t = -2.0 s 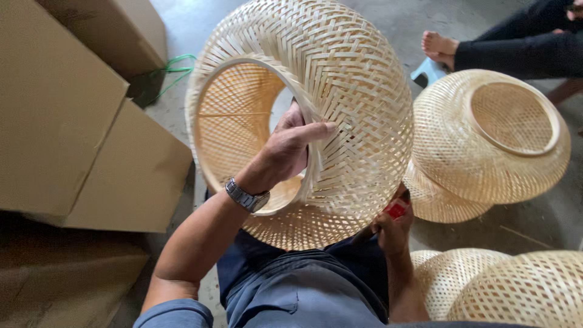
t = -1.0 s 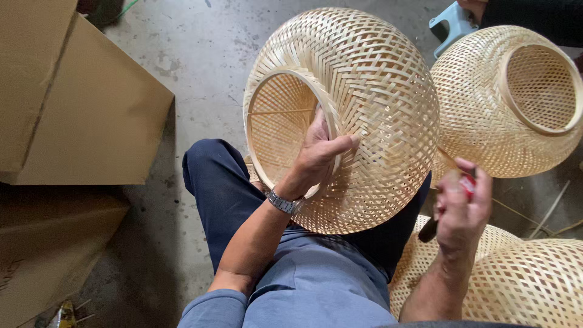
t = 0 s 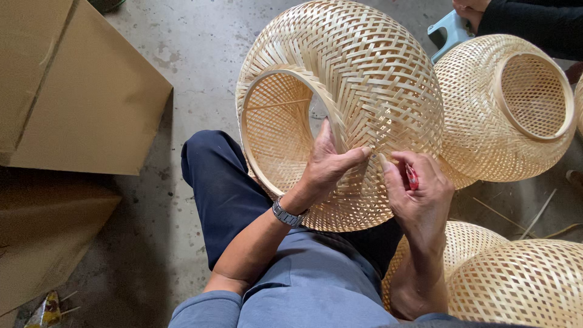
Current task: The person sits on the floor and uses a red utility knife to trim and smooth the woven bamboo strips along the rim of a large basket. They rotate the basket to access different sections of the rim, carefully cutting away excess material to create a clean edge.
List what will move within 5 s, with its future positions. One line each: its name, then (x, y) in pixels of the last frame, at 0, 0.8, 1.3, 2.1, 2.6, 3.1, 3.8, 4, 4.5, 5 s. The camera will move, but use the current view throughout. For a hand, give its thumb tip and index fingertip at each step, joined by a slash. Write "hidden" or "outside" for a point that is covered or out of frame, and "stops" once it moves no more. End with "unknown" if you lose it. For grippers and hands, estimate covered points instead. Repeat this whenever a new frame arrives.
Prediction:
round woven bamboo basket: (340, 115) (335, 115) (334, 115) (331, 115) (329, 110) (324, 110) stops
red utility knife with long dark handle: (413, 180) (402, 177) (401, 175) (393, 174) (412, 175) (393, 177) (386, 169) (385, 170) (382, 169) (389, 177)
left hand: (367, 149)/(355, 114) (364, 149)/(353, 117) (364, 149)/(352, 123) (364, 147)/(349, 125) (363, 141)/(352, 118) (363, 131)/(349, 115) (366, 133)/(350, 118) stops
right hand: (387, 162)/(395, 154) (384, 164)/(387, 150) (381, 163)/(386, 149) (378, 163)/(379, 145) (397, 170)/(409, 155) (378, 173)/(392, 145) (372, 168)/(378, 148) (371, 168)/(377, 148) (368, 168)/(380, 147) (377, 173)/(384, 153)

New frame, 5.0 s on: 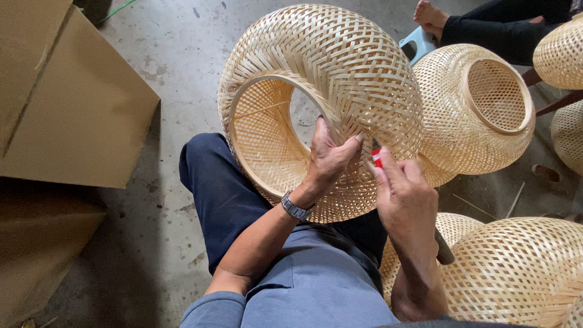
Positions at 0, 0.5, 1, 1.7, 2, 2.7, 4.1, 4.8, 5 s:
red utility knife with long dark handle: (386, 172) (382, 171) (388, 169) (381, 164) (381, 165) (368, 184) (387, 179) (393, 187) (393, 184)
left hand: (359, 134)/(345, 122) (358, 137)/(346, 118) (358, 139)/(346, 122) (352, 135)/(343, 115) (353, 135)/(343, 113) (351, 118)/(342, 103) (356, 132)/(353, 116) (360, 135)/(355, 120) (358, 134)/(356, 121)
right hand: (375, 170)/(380, 150) (370, 168)/(375, 149) (375, 163)/(375, 151) (368, 166)/(371, 146) (367, 168)/(371, 147) (370, 168)/(363, 153) (379, 155)/(384, 154) (377, 152)/(383, 170) (380, 148)/(382, 168)

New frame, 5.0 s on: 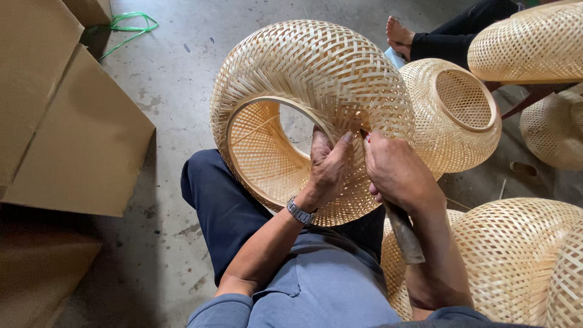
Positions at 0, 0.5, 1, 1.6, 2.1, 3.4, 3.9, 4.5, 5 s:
round woven bamboo basket: (312, 121) (310, 121) (309, 119) (312, 111) (313, 113) (315, 111) (314, 114) (325, 106) (317, 113)
red utility knife with long dark handle: (382, 174) (372, 175) (407, 146) (390, 120) (383, 126) (385, 129) (372, 132) (379, 145) (384, 144)
left hand: (347, 136)/(344, 124) (348, 133)/(338, 118) (345, 124)/(338, 112) (347, 121)/(342, 97) (345, 128)/(339, 108) (346, 138)/(342, 119) (339, 137)/(341, 117) (348, 141)/(350, 126) (351, 146)/(349, 127)
right hand: (367, 143)/(371, 162) (359, 151)/(362, 154) (388, 146)/(393, 118) (362, 146)/(359, 111) (357, 152)/(360, 119) (358, 154)/(360, 122) (349, 155)/(356, 123) (356, 162)/(365, 134) (361, 163)/(369, 135)

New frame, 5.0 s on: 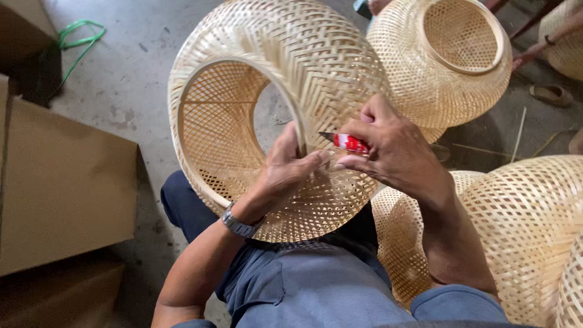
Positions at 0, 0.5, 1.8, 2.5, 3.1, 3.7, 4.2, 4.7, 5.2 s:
round woven bamboo basket: (279, 120) (276, 121) (276, 139) (278, 139) (279, 136) (280, 135) (285, 135) stops
red utility knife with long dark handle: (360, 146) (361, 142) (395, 148) (404, 151) (396, 139) (393, 152) (378, 174) stops
left hand: (324, 153)/(319, 127) (327, 153)/(321, 125) (317, 172)/(324, 155) (320, 170)/(324, 151) (322, 164)/(319, 146) (318, 168)/(325, 146) (317, 170)/(322, 143) (312, 172)/(298, 99) (316, 167)/(302, 101)
right hand: (337, 172)/(341, 136) (339, 167)/(342, 130) (354, 171)/(340, 155) (355, 167)/(366, 165) (344, 158)/(367, 164) (362, 150)/(362, 143) (351, 174)/(348, 161) (358, 173)/(353, 156) (358, 168)/(354, 153)

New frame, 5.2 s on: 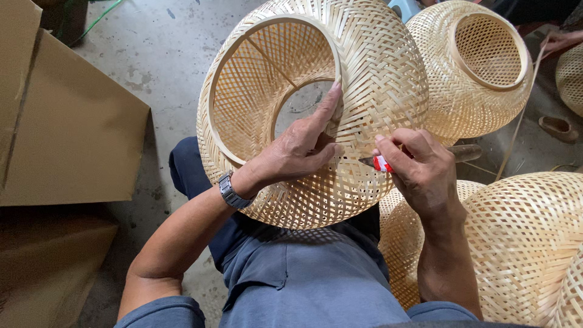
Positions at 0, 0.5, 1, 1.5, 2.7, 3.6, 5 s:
red utility knife with long dark handle: (399, 161) (415, 156) (411, 160) (406, 163) (392, 163) (426, 149) (452, 155)
left hand: (335, 148)/(334, 78) (340, 136)/(341, 114) (346, 148)/(338, 125) (346, 148)/(337, 124) (337, 144)/(339, 126) (345, 148)/(339, 124) (345, 148)/(345, 122)
right hand: (377, 156)/(376, 139) (391, 153)/(406, 126) (379, 154)/(394, 134) (377, 159)/(390, 145) (364, 166)/(372, 143) (411, 144)/(416, 134) (380, 153)/(396, 167)

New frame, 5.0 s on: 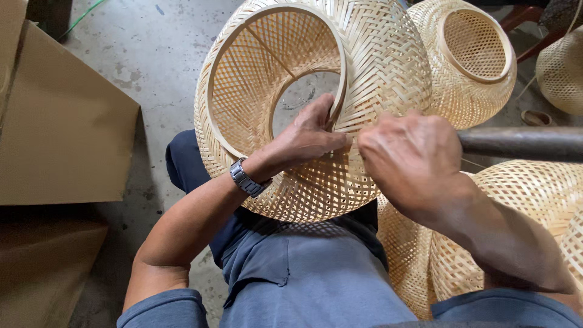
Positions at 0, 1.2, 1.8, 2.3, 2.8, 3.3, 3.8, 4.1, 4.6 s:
red utility knife with long dark handle: (455, 142) (448, 154) (455, 162) (451, 149) (450, 149) (451, 149) (451, 148) (456, 146) (453, 109)
left hand: (349, 139)/(348, 114) (346, 142)/(343, 120) (344, 141)/(341, 118) (344, 144)/(342, 117) (343, 144)/(342, 117) (344, 144)/(343, 118) (342, 145)/(343, 117) (343, 146)/(340, 122) (340, 144)/(331, 127)
right hand: (384, 143)/(401, 157) (392, 162)/(391, 145) (387, 151)/(393, 150) (393, 148)/(395, 153) (389, 146)/(385, 144) (391, 146)/(383, 142) (390, 147)/(383, 145) (385, 151)/(397, 158) (363, 140)/(367, 142)

